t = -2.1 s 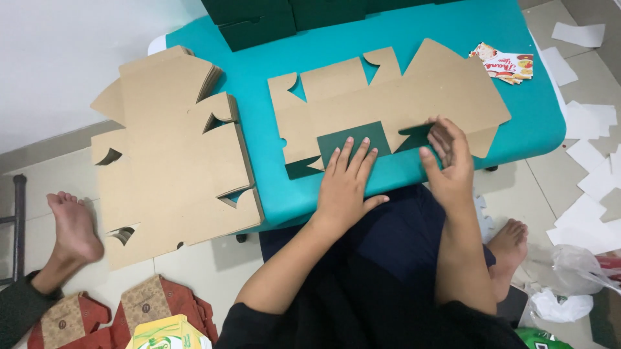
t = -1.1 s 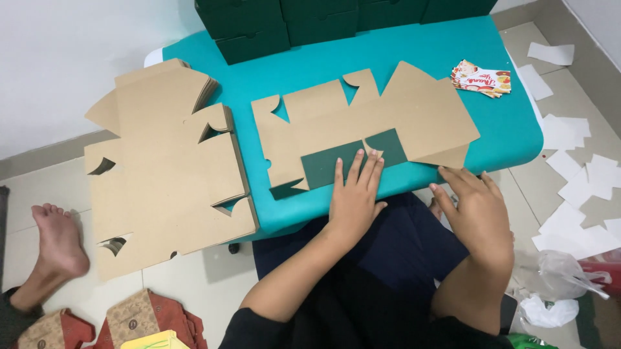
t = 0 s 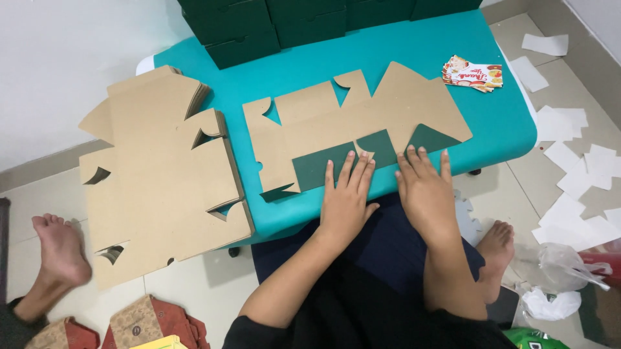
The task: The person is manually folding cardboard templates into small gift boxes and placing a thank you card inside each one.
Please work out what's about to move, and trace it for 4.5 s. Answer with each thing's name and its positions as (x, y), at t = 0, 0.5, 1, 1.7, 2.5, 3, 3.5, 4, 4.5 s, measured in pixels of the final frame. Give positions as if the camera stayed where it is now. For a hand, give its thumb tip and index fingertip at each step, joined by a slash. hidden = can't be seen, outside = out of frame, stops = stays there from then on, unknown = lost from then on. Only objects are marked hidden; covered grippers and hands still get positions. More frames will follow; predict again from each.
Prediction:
green and brown cardboard gift box: (354, 127) (353, 129) (351, 128) (364, 148) (348, 144) (342, 130) (359, 128) stops
left hand: (377, 205)/(373, 162) (379, 206)/(373, 163) (381, 205)/(375, 163) (389, 201)/(392, 193) (283, 167)/(277, 146) (260, 192)/(244, 173) (314, 207)/(279, 177) (322, 223)/(287, 179) (330, 220)/(295, 177)
right hand: (398, 170)/(397, 155) (444, 143)/(460, 123) (412, 105)/(417, 90) (448, 118)/(446, 94) (378, 209)/(374, 204) (310, 185)/(309, 182) (291, 173)/(295, 159) (314, 202)/(312, 180) (359, 205)/(347, 177)

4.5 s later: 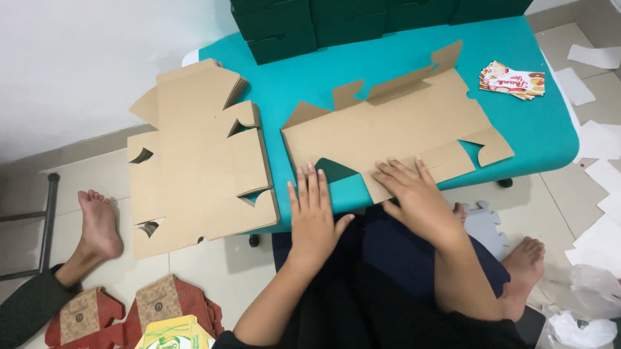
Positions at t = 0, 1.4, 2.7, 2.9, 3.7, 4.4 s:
left hand: (353, 217)/(322, 172) (371, 196)/(372, 148) (390, 205)/(390, 157) (391, 204)/(387, 155) (399, 161)/(369, 119) (407, 162)/(411, 157)
right hand: (384, 204)/(374, 175) (370, 195)/(366, 177) (423, 185)/(433, 159) (474, 197)/(487, 151) (491, 158)/(502, 125) (450, 151)/(449, 134)

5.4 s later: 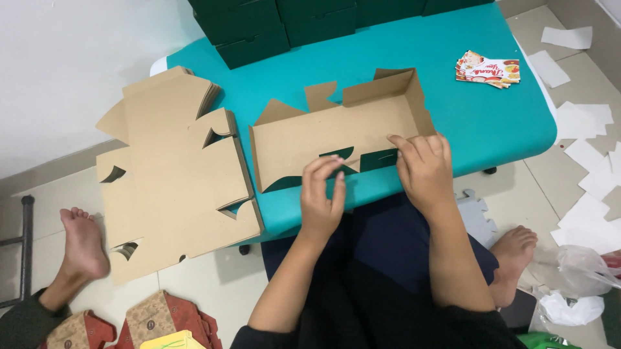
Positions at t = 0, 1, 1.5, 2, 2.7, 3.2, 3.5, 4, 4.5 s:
green and brown cardboard gift box: (342, 128) (334, 123) (337, 122) (334, 114) (332, 114) (342, 116) stops
left hand: (339, 171)/(342, 160) (350, 156)/(353, 152) (370, 162)/(374, 158) (342, 163)/(338, 157) (333, 186)/(337, 147) (318, 182)/(330, 153) (320, 182)/(331, 158) (329, 180)/(324, 172) (317, 180)/(307, 184)
right hand: (399, 148)/(388, 136) (386, 159)/(376, 152) (383, 161)/(375, 159) (429, 139)/(435, 119) (389, 157)/(382, 141) (361, 152)/(360, 147) (355, 156)/(348, 152) (351, 164)/(343, 162) (353, 167)/(346, 166)

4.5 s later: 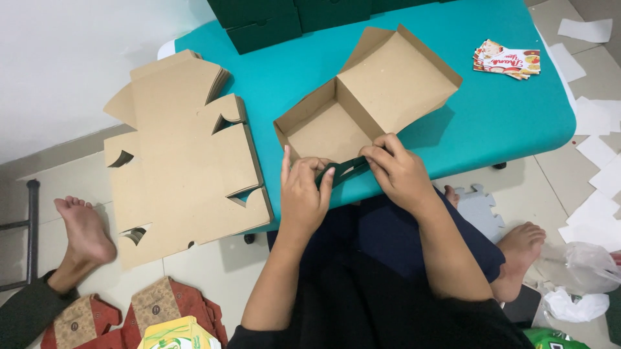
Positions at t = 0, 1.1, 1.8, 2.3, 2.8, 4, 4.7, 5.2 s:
green and brown cardboard gift box: (363, 107) (364, 99) (348, 98) stops
thank you card: (510, 60) (510, 60) (490, 64) (498, 57) (352, 134) (342, 122) stops
white paper slip: hidden hidden hidden hidden hidden (580, 195) outside (349, 140)
left hand: (333, 168)/(323, 172) (350, 174)/(322, 133) (341, 180)/(328, 152) (338, 176)/(325, 153) (327, 173)/(317, 154) (324, 171)/(305, 154) (340, 148)/(330, 123) (313, 145)/(311, 123)
right hand: (369, 156)/(362, 155) (396, 121)/(396, 136) (499, 76)/(494, 60) (501, 66)/(502, 53) (359, 149)/(353, 130) (546, 187)/(555, 192) outside (377, 137)/(392, 137)

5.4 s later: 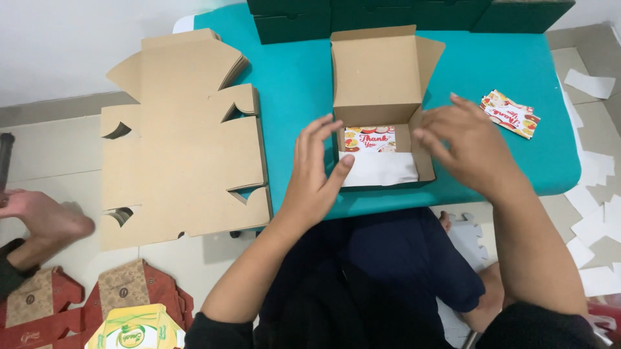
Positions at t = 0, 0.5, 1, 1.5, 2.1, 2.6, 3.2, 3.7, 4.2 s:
green and brown cardboard gift box: (378, 112) (375, 116) (376, 121) (374, 135) (367, 141) (366, 148) (362, 150) stops
left hand: (352, 155)/(339, 123) (327, 78)/(327, 76) (344, 93)/(325, 82) (338, 103)/(328, 94) (335, 126)/(331, 105) (328, 135)/(336, 110) (322, 139)/(332, 110) (321, 136)/(327, 107) (318, 135)/(324, 101)
right hand: (418, 135)/(425, 138) (467, 56)/(435, 66) (428, 103)/(430, 78) (424, 130)/(433, 97) (425, 141)/(433, 107) (418, 150)/(426, 114) (416, 154)/(421, 117) stops

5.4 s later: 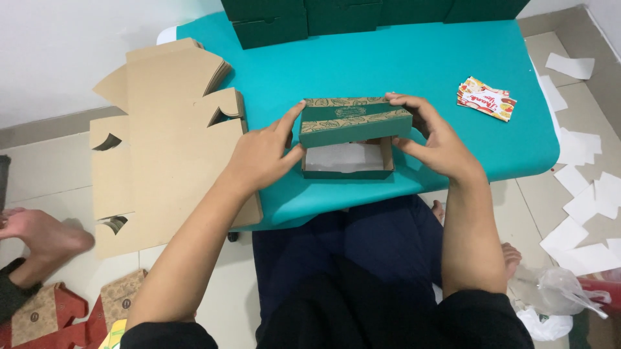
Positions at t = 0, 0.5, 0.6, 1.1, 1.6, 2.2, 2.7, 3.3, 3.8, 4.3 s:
white paper slip: (344, 158) (344, 158) (344, 158) (333, 152) (330, 153) (329, 154) (328, 154) hidden hidden hidden
left hand: (295, 146)/(301, 104) (320, 162)/(324, 121) (333, 170)/(337, 129) (389, 195)/(388, 157) (397, 196)/(390, 159) (398, 192)/(392, 156) (396, 190)/(390, 148) (322, 187)/(323, 165) (301, 166)/(303, 151) (314, 170)/(305, 152)
right hand: (392, 140)/(391, 100) (398, 135)/(395, 102) (398, 135)/(395, 101) (393, 140)/(391, 106) (394, 139)/(393, 106) (395, 144)/(389, 108) (397, 144)/(388, 110) (397, 161)/(394, 122) (391, 164)/(393, 140) (381, 172)/(391, 152)

